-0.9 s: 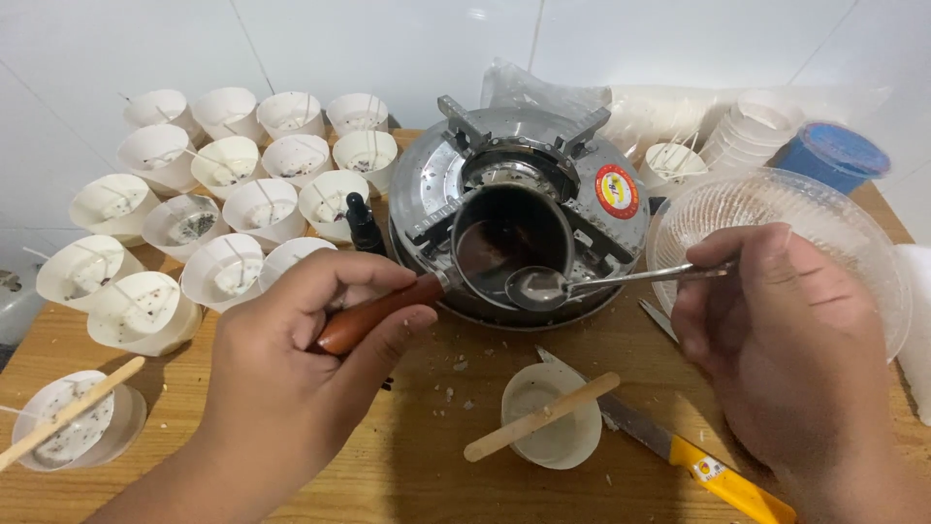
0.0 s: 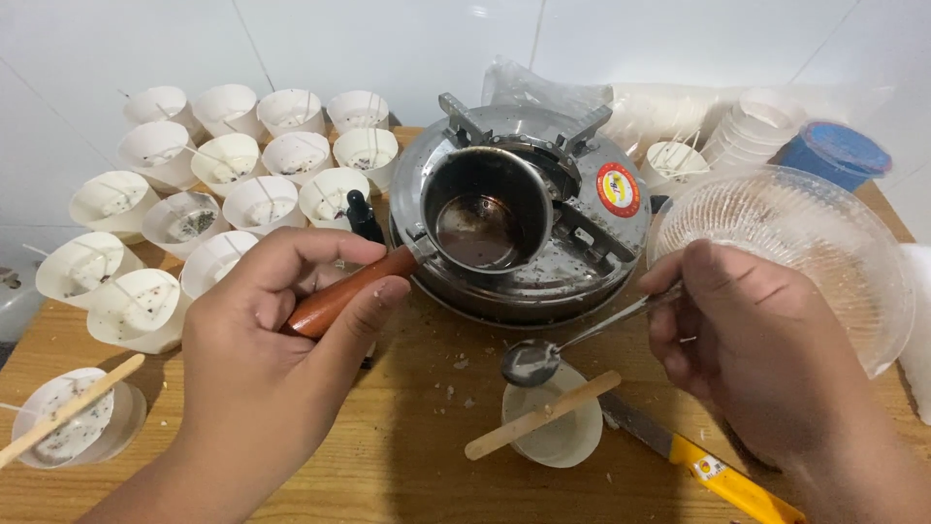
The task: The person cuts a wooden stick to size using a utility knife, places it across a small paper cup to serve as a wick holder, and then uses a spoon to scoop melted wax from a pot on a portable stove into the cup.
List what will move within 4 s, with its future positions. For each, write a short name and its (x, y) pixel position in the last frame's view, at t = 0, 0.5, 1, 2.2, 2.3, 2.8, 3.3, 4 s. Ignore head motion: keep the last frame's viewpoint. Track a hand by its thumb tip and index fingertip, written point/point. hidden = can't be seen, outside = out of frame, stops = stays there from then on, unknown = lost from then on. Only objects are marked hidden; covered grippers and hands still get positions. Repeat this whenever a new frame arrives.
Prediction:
small metal pot with wooden handle: (482, 214) (487, 218) (492, 224) (532, 266) (536, 270) (548, 285) (531, 266) (499, 237)
metal spoon: (592, 332) (593, 334) (600, 332) (628, 271) (631, 264) (615, 293) (612, 280) (622, 283)
left hand: (396, 284)/(380, 263) (398, 290)/(386, 264) (405, 297)/(391, 269) (442, 343)/(425, 297) (444, 348)/(427, 301) (459, 362)/(435, 316) (443, 343)/(423, 300) (413, 303)/(397, 274)
right hand: (689, 246)/(650, 291) (689, 251)/(653, 292) (726, 260)/(687, 297) (773, 225)/(716, 246) (790, 241)/(723, 248) (727, 261)/(682, 285) (729, 246)/(695, 266) (758, 226)/(714, 257)

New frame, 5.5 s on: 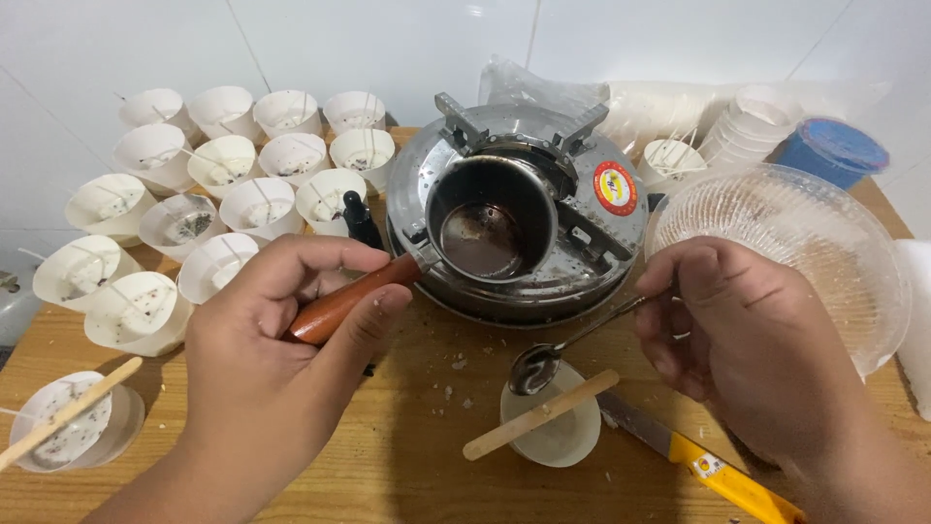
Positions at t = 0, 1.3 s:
small metal pot with wooden handle: (486, 223) (504, 235)
metal spoon: (592, 329) (634, 291)
left hand: (396, 290)/(384, 266) (414, 315)/(404, 265)
right hand: (690, 246)/(652, 291) (773, 203)/(719, 248)

